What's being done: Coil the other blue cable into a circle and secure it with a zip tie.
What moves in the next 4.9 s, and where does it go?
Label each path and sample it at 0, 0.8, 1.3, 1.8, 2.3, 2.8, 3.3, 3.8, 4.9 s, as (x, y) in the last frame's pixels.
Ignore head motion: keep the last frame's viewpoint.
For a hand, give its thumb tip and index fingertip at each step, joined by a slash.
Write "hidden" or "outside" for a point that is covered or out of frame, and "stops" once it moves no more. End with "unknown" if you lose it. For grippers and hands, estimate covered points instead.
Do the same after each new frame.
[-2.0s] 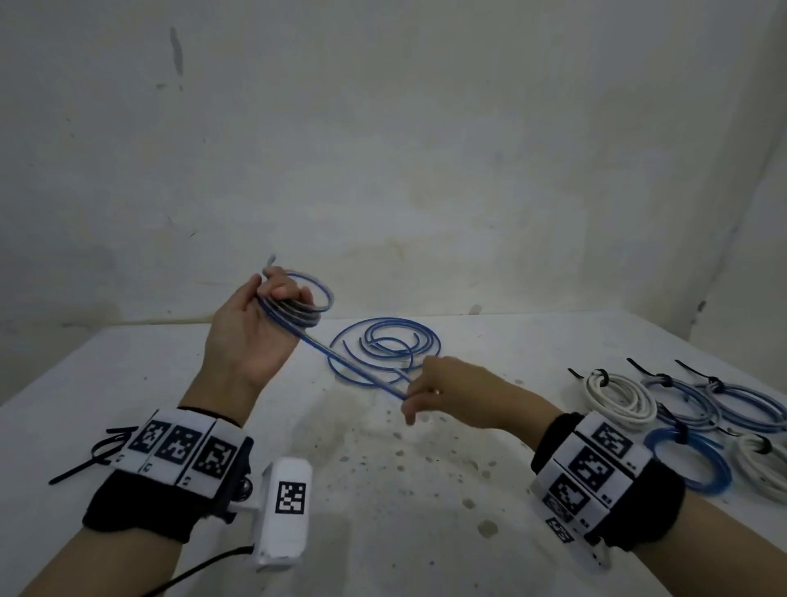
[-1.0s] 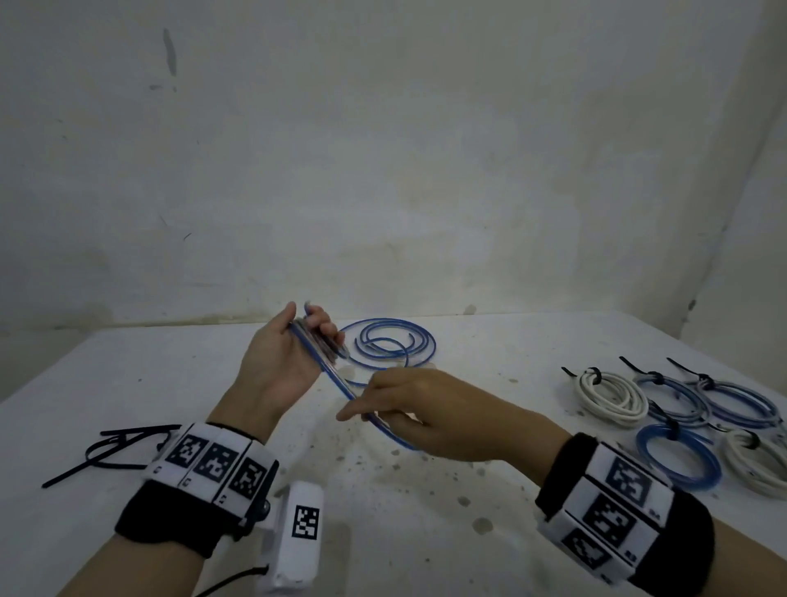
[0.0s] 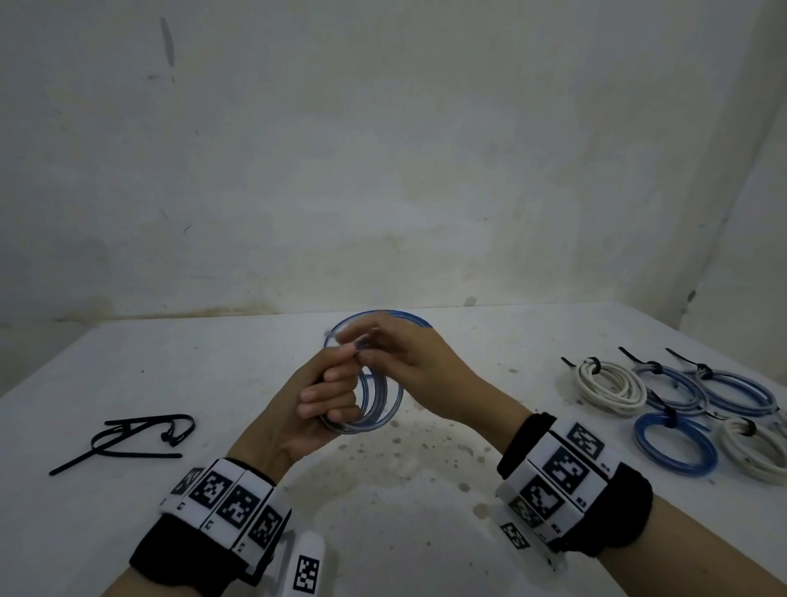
grey-blue cable: (364, 396) (356, 405) (376, 395) (387, 379) (393, 350) (349, 295) (365, 341) (334, 380) (68, 367)
black zip tie: (162, 418) (162, 418) (162, 418) (162, 418) (162, 418) (162, 418) (162, 418) (162, 418) (146, 413)
left hand: (360, 361)/(326, 381) (382, 348)/(367, 377) (377, 380)/(376, 388) (366, 326)/(381, 350) (361, 303)/(377, 323) (318, 265)/(331, 269) (362, 326)/(393, 332) (321, 339)/(328, 370) (38, 320)/(30, 333)
right hand: (361, 352)/(345, 326) (355, 363)/(337, 346) (389, 368)/(367, 349) (385, 336)/(373, 326) (392, 306)/(365, 294) (403, 359)/(391, 354) (365, 352)/(403, 350) (358, 366)/(331, 346) (194, 411)/(185, 412)

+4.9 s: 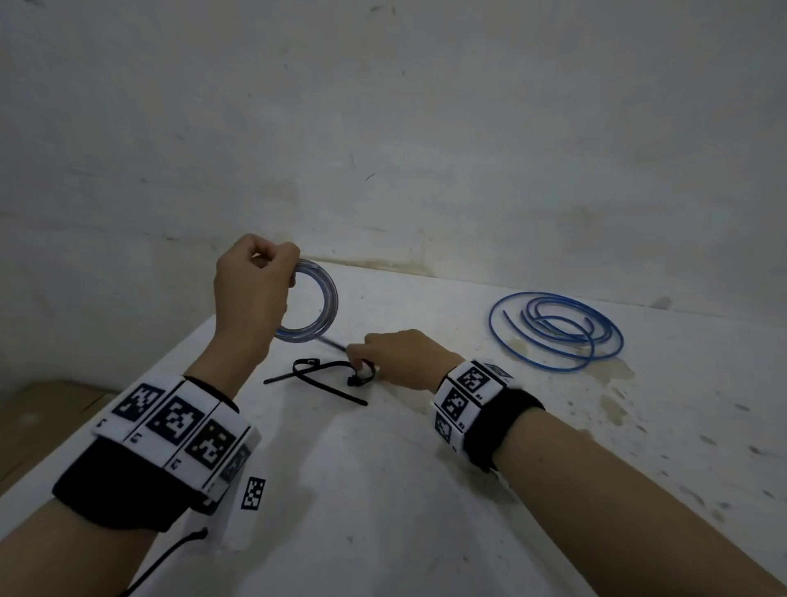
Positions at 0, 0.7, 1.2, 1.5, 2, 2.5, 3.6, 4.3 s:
grey-blue cable: (304, 300) (451, 333) (587, 379) (605, 389) (594, 382) (597, 389) (599, 387) (591, 385)
black zip tie: (348, 357) (485, 338) (654, 360) (675, 369) (686, 350) (679, 367) stops
left hand: (285, 251)/(283, 263) (451, 289)/(445, 299) (587, 318)/(572, 307) (604, 331)/(602, 332) (619, 329)/(619, 325) (610, 338)/(623, 337) (635, 329)/(604, 312) (625, 329)/(606, 306)
right hand: (377, 363)/(365, 361) (494, 348)/(481, 345) (621, 360)/(629, 352) (652, 367)/(654, 346) (647, 335)/(659, 321) (639, 342)/(650, 351) (648, 339)/(652, 354) (636, 334)/(647, 342)

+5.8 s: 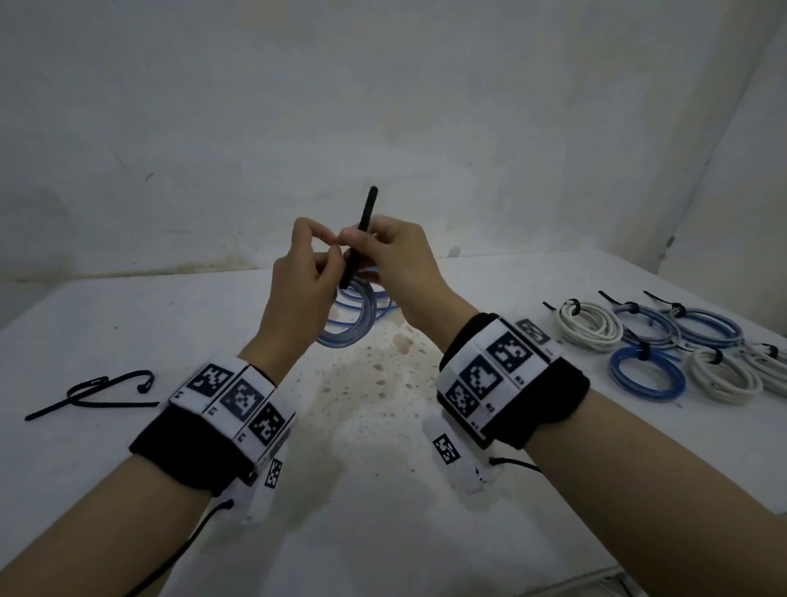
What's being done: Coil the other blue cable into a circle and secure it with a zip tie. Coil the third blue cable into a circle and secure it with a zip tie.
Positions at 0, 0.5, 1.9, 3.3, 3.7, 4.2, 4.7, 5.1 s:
grey-blue cable: (346, 314) (369, 305) (505, 322) (552, 342) stops
blue cable: (366, 305) (366, 305) (366, 305) (355, 282) (365, 249) (334, 252) (324, 236) (205, 126)
black zip tie: (360, 236) (367, 222) (510, 290) (509, 316) stops
left hand: (334, 240)/(332, 244) (383, 263)/(369, 247) (506, 301)/(497, 279) (357, 303)/(342, 333) (328, 244)/(339, 251) (298, 205)/(317, 225) (283, 165)/(272, 175) (127, 94)/(132, 87)
right hand: (347, 233)/(342, 240) (355, 208)/(350, 227) (504, 344)/(488, 285) (383, 292)/(390, 284) (398, 262)/(398, 265) (320, 195)/(280, 183) (318, 182)/(300, 174) (395, 270)/(377, 250)

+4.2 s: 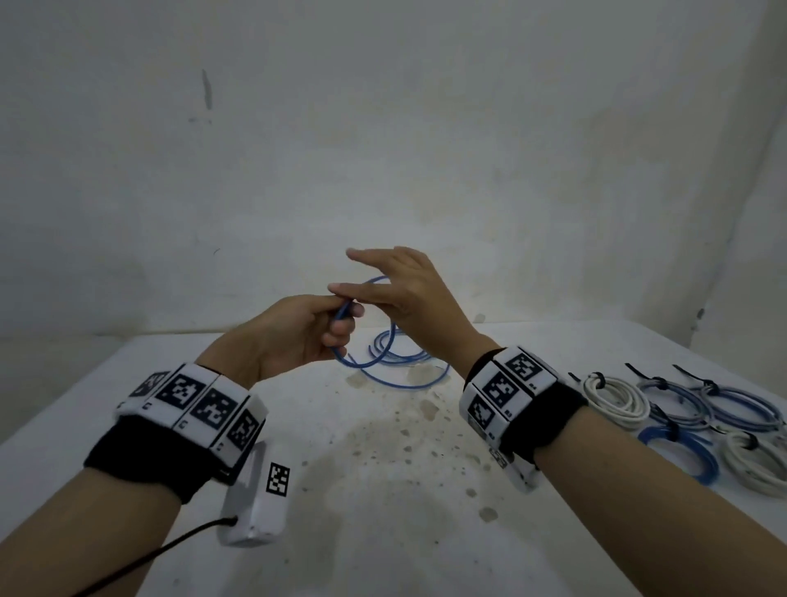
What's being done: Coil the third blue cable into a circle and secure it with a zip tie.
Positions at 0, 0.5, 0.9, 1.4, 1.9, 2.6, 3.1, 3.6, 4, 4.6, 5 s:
blue cable: (375, 337) (369, 326) (283, 238) (349, 338) (349, 301) (317, 361) (376, 320) (323, 330) (382, 386) (355, 385) (353, 412)
left hand: (346, 294)/(362, 313) (340, 270)/(333, 281) (230, 216)/(237, 215) (357, 322)/(365, 344) (315, 269)/(315, 286) (329, 320)/(341, 369) (347, 283)/(356, 304) (335, 318)/(340, 345) (372, 338)/(367, 385) (350, 338)/(342, 374) (357, 353)/(348, 394)
right hand: (365, 287)/(334, 277) (364, 277)/(349, 268) (424, 344)/(409, 326) (372, 294)/(362, 300) (410, 308)/(405, 314) (367, 349)/(354, 349) (415, 336)/(410, 341) (338, 382)/(324, 394) (355, 328)/(372, 318) (361, 365)/(354, 361) (356, 391)/(350, 369)

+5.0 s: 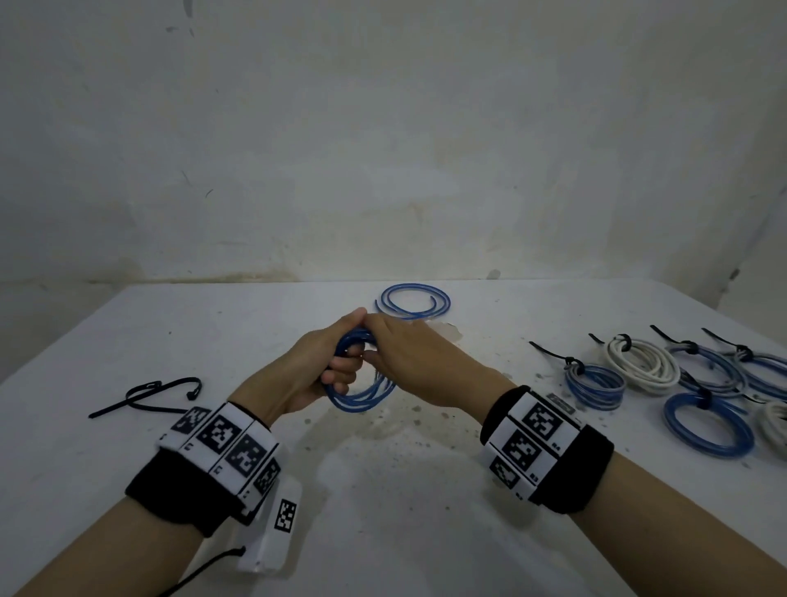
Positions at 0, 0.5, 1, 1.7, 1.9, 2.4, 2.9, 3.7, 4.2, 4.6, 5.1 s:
blue cable: (359, 372) (355, 327) (311, 343) (159, 345) (88, 353) (77, 350) (260, 330) (368, 334) (372, 343) (377, 338) (384, 344)
black zip tie: (140, 406) (140, 406) (140, 406) (140, 406) (140, 406) (150, 391) (311, 334) (390, 321) (396, 329) (396, 342) (403, 340)
left hand: (364, 306)/(353, 351) (328, 280)/(343, 303) (296, 275)/(298, 293) (117, 299)/(119, 311) (44, 303)/(40, 302) (43, 298)/(47, 301) (260, 282)/(252, 302) (353, 284)/(355, 292) (355, 298)/(369, 314) (356, 291)/(361, 301) (363, 294)/(377, 306)
right hand: (362, 348)/(356, 323) (372, 314)/(370, 293) (323, 333)/(325, 306) (146, 334)/(173, 323) (117, 363)/(154, 366) (180, 395)/(189, 392) (327, 326)/(346, 325) (393, 319)/(399, 309) (390, 324)/(392, 299) (391, 319)/(384, 296) (405, 308)/(399, 290)

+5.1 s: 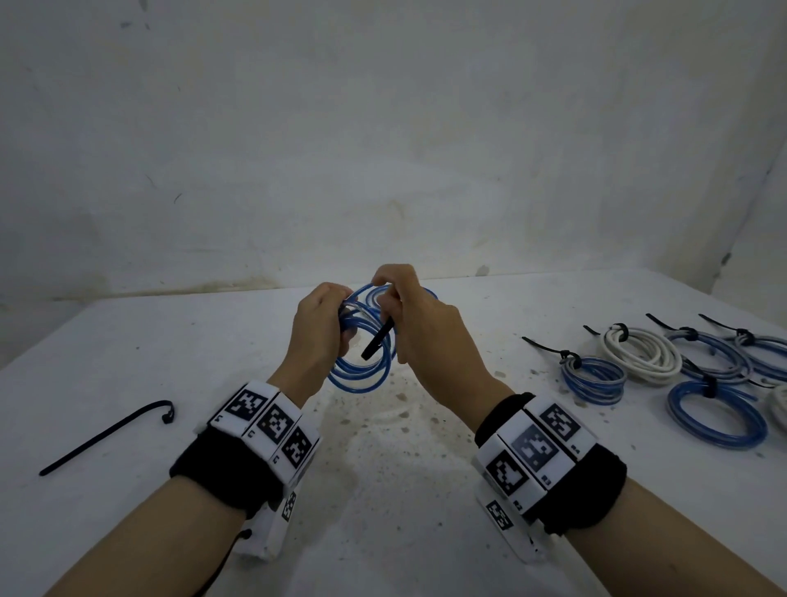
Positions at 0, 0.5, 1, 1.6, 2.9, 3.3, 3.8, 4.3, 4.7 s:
blue cable: (362, 345) (352, 345) (362, 365) (372, 357) (376, 364) (376, 356) (373, 340) (361, 356) (374, 329)
black zip tie: (557, 352) (557, 352) (557, 352) (557, 352) (557, 352) (557, 352) (498, 314) (436, 273) (390, 243)
black zip tie: (379, 337) (354, 321) (363, 313) (374, 304) (386, 313) (381, 308) (369, 290) (366, 298) hidden
left hand: (338, 292)/(353, 304) (333, 295)/(342, 311) (361, 300)/(373, 320) (367, 287)/(381, 295) (378, 297)/(390, 306) (374, 290)/(381, 307) (362, 267)/(374, 288) (357, 281)/(365, 308) (361, 255)/(369, 258)
right hand: (381, 303)/(374, 283) (365, 336)/(359, 330) (363, 309)/(361, 280) (379, 304)/(382, 305) (390, 299)/(397, 306) (390, 301)/(399, 307) (375, 252)/(387, 282) (372, 261)/(374, 264) (400, 230)/(395, 226)

